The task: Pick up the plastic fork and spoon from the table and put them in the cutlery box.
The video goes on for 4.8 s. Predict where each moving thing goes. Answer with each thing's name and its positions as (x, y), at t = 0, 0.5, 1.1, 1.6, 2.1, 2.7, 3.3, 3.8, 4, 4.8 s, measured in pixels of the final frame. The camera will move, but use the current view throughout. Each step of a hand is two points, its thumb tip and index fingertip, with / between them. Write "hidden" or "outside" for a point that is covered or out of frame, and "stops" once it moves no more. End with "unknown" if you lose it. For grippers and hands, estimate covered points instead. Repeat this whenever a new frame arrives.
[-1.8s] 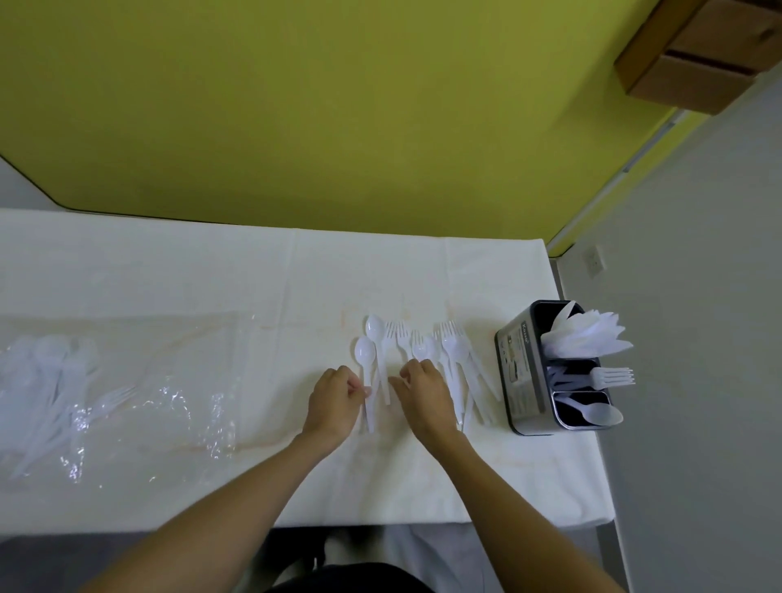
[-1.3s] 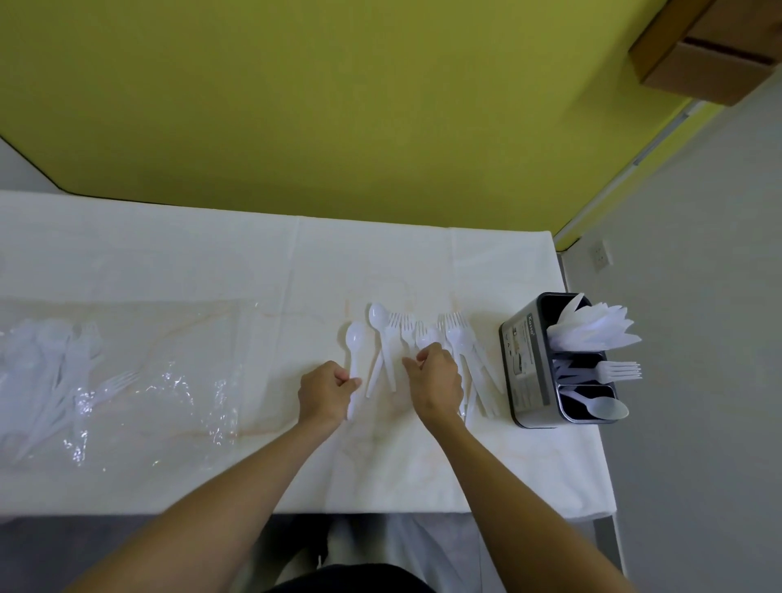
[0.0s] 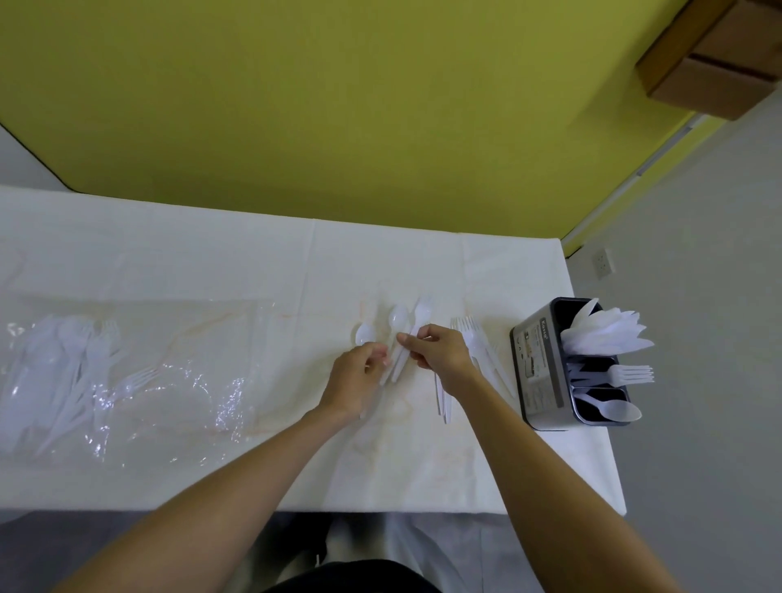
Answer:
white plastic spoon: hidden hidden hidden (447, 354) (411, 372) stops
white plastic spoon: hidden hidden hidden hidden hidden hidden (479, 358) (432, 373) stops
bunch of white plastic forks: (412, 333) (371, 330) (368, 334) (375, 337) (375, 336) (381, 337) (390, 340) (383, 343) (386, 346) (409, 334)
white plastic fork: hidden hidden hidden hidden hidden hidden (474, 335) (480, 340) (489, 347) (525, 341)
left hand: (383, 358)/(387, 353) (364, 361)/(368, 364) (365, 361)/(371, 353) (377, 372)/(383, 363) (370, 376)/(377, 360) (389, 364)/(392, 362) (393, 374)/(396, 365) (384, 376)/(389, 367) (385, 379)/(390, 369) (410, 355)/(423, 366)
right hand: (398, 339)/(422, 347) (435, 369)/(444, 366) (428, 358)/(424, 367) (446, 365)/(458, 365) (462, 364)/(479, 360) (444, 358)/(443, 364) (469, 384)/(476, 367) (499, 375)/(502, 358) (508, 374)/(504, 359) (511, 356)/(521, 365)

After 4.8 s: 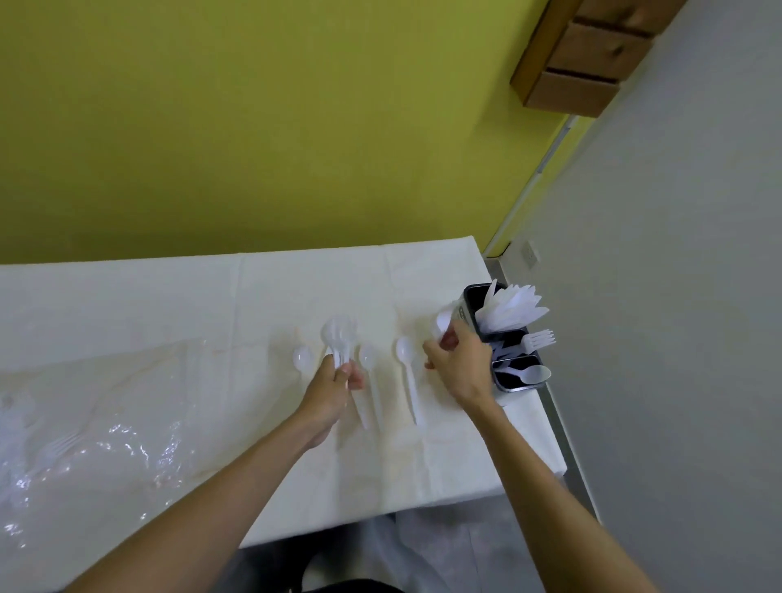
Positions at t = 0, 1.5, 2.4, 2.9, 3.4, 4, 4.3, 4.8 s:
white plastic spoon: (304, 373) (304, 373) (304, 373) (302, 368) (315, 361) (294, 355) (361, 328) (510, 337)
white plastic spoon: (325, 353) (325, 353) (325, 353) (325, 353) (320, 347) (294, 353) (361, 328) (509, 337)
white plastic spoon: (357, 397) (357, 397) (357, 397) (357, 397) (357, 397) (354, 366) (445, 340) (567, 354)
white plastic spoon: (371, 379) (371, 379) (371, 379) (371, 379) (367, 371) (355, 366) (445, 340) (566, 354)
white plastic spoon: (408, 374) (408, 374) (408, 374) (406, 363) (379, 359) (355, 367) (445, 340) (565, 354)
bunch of white plastic forks: (338, 344) (510, 315) (508, 338) stops
white plastic fork: (442, 328) (548, 315) (517, 339) hidden hidden hidden hidden hidden
left hand: (343, 363)/(356, 371) (522, 330)/(519, 330) (487, 356)/(490, 323) (318, 383)/(299, 376) (317, 370)/(305, 371) (297, 387)/(295, 388) (375, 354)/(371, 341) (505, 363)/(509, 355)
right hand: (432, 344)/(441, 350) (538, 328)/(539, 332) (545, 341)/(548, 308) (418, 363)/(412, 353) (365, 377)/(383, 375) (355, 382)/(363, 383) (428, 350)/(427, 355) (554, 360)/(552, 374)

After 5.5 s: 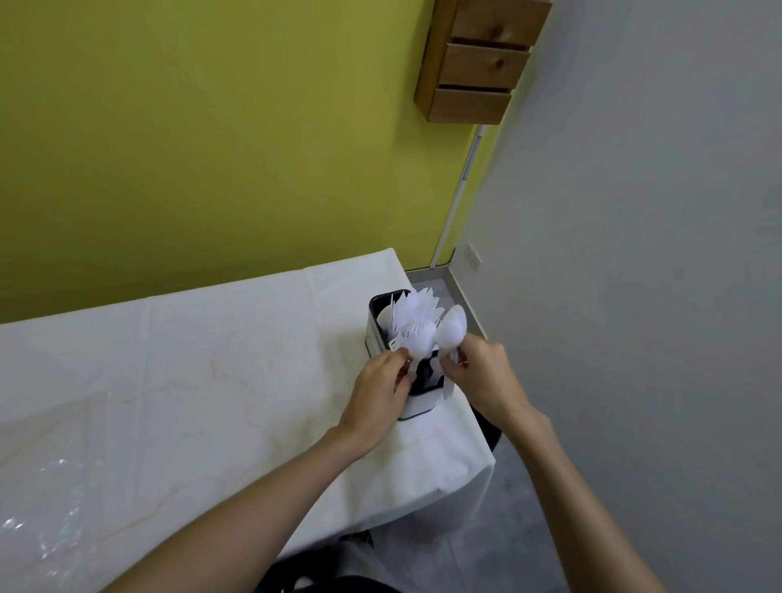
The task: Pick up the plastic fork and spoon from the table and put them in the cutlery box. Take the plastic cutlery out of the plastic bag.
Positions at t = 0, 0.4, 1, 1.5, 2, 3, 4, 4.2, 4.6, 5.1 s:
white plastic spoon: (448, 342) (471, 326) (447, 370) hidden hidden hidden hidden hidden hidden hidden
white plastic spoon: (448, 342) (471, 326) (447, 370) hidden hidden hidden hidden hidden hidden hidden
white plastic spoon: (448, 342) (471, 326) (447, 370) hidden hidden hidden hidden hidden hidden hidden
clear plastic bag: (51, 489) (51, 489) (51, 489) (51, 489) outside (113, 475) (124, 463) (118, 462) (124, 459) (168, 451)
pile of white plastic cutlery: outside outside outside outside outside (107, 463) (123, 456) (119, 459) (129, 455) (158, 465)
left hand: (410, 372)/(412, 369) (414, 374)/(413, 372) (397, 376)/(406, 362) (128, 441)/(100, 420) (81, 481)/(61, 469) (254, 372)/(231, 398) (230, 393)/(242, 394) (223, 388)/(233, 390) (227, 377)/(238, 391) (200, 361)/(192, 380)
right hand: (451, 356)/(465, 364) (457, 339)/(468, 355) (445, 380)/(457, 344) (273, 399)/(254, 365) (208, 451)/(210, 435) (239, 464)/(260, 458) (258, 389)/(251, 407) (247, 381)/(244, 397) (248, 375)/(250, 391) (270, 409)/(278, 396)

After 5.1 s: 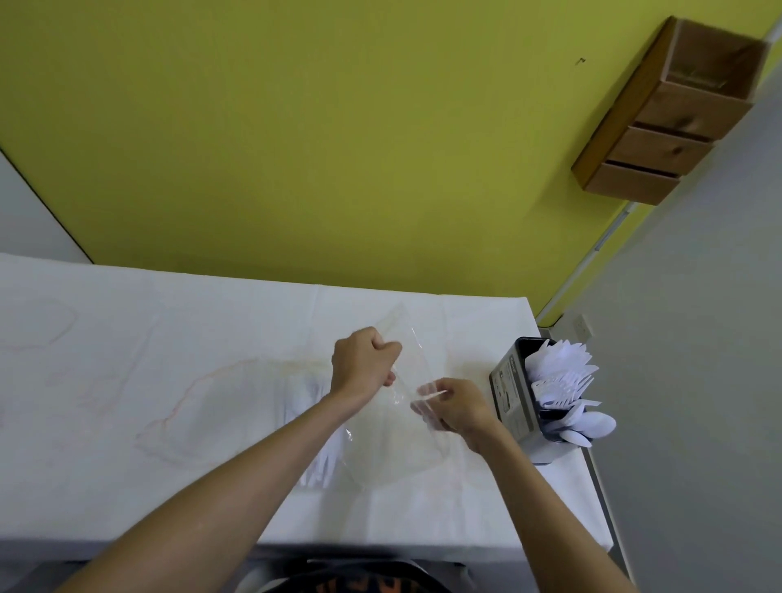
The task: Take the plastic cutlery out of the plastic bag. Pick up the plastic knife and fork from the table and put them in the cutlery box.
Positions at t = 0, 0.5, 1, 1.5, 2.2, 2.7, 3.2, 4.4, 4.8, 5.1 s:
clear plastic bag: (360, 410) (370, 409) (370, 428) (398, 433) (398, 406) (379, 393) (362, 386) (207, 405) (192, 404) (192, 404)
pile of white plastic cutlery: (312, 422) (323, 418) (320, 422) (378, 425) (397, 418) (396, 417) (394, 415) (395, 398) stops
left hand: (391, 346)/(382, 360) (400, 323)/(397, 350) (281, 397)/(269, 410) (331, 333)/(330, 345) (369, 303)/(365, 326) (316, 295)/(321, 311) (299, 292)/(303, 306) (330, 414)/(306, 377) (329, 421)/(316, 393) (381, 444)/(385, 409)
right hand: (419, 406)/(424, 397) (410, 385)/(413, 383) (449, 397)/(434, 405) (418, 412)/(409, 438) (375, 417)/(382, 421) unknown

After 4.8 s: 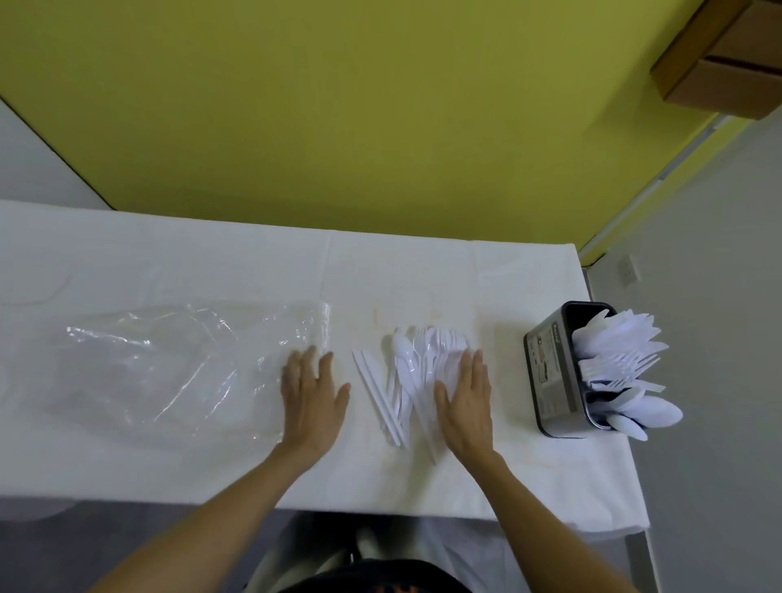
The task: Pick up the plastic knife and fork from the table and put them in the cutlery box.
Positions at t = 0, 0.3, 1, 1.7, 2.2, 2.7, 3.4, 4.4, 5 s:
pile of white plastic cutlery: (419, 381) (430, 375) (451, 361) (464, 365) (456, 371) (456, 377) (452, 375) (439, 382) (446, 393)
left hand: (345, 389)/(330, 358) (401, 416)/(405, 378) (425, 420)/(434, 389) (412, 417)/(416, 396) (413, 418)/(424, 398) (407, 420)/(420, 396) (398, 429)/(416, 410) (379, 430)/(393, 411) (378, 437)/(389, 409)
right hand: (439, 379)/(467, 348) (461, 382)/(466, 357) (483, 378)/(504, 374) (446, 396)/(464, 381) (489, 387)/(491, 382) (486, 389)/(487, 378) (467, 389)/(469, 361) (457, 391)/(463, 391) (439, 388)/(448, 383)

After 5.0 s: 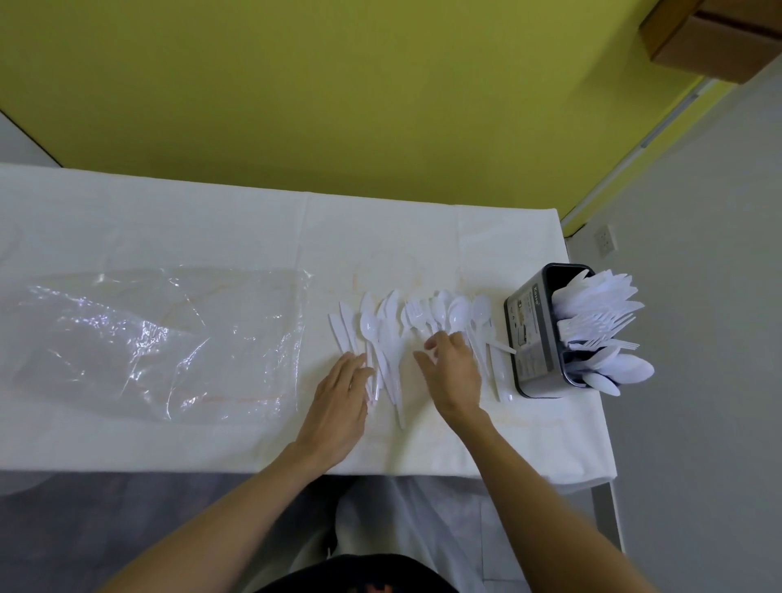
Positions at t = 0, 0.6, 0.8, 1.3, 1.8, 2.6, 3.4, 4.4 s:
white plastic knife: hidden (398, 336) (366, 322) (338, 321) (328, 321) (320, 321) (346, 301) (565, 246)
bunch of white plastic knives: (352, 336) (352, 336) (352, 336) (352, 336) (352, 336) (339, 332) (392, 331) outside
left hand: (358, 401)/(369, 374) (391, 370)/(390, 370) (356, 365)/(363, 370) (327, 357)/(337, 358) (321, 355)/(325, 357) (313, 355)/(320, 358) (335, 333)/(340, 334) (571, 276)/(567, 281)
right hand: (419, 352)/(429, 347) (396, 336)/(400, 349) (401, 351)/(401, 338) (381, 364)/(396, 365) (396, 342)/(406, 341) (371, 357)/(381, 356) (392, 354)/(402, 350) (597, 282)/(607, 301)

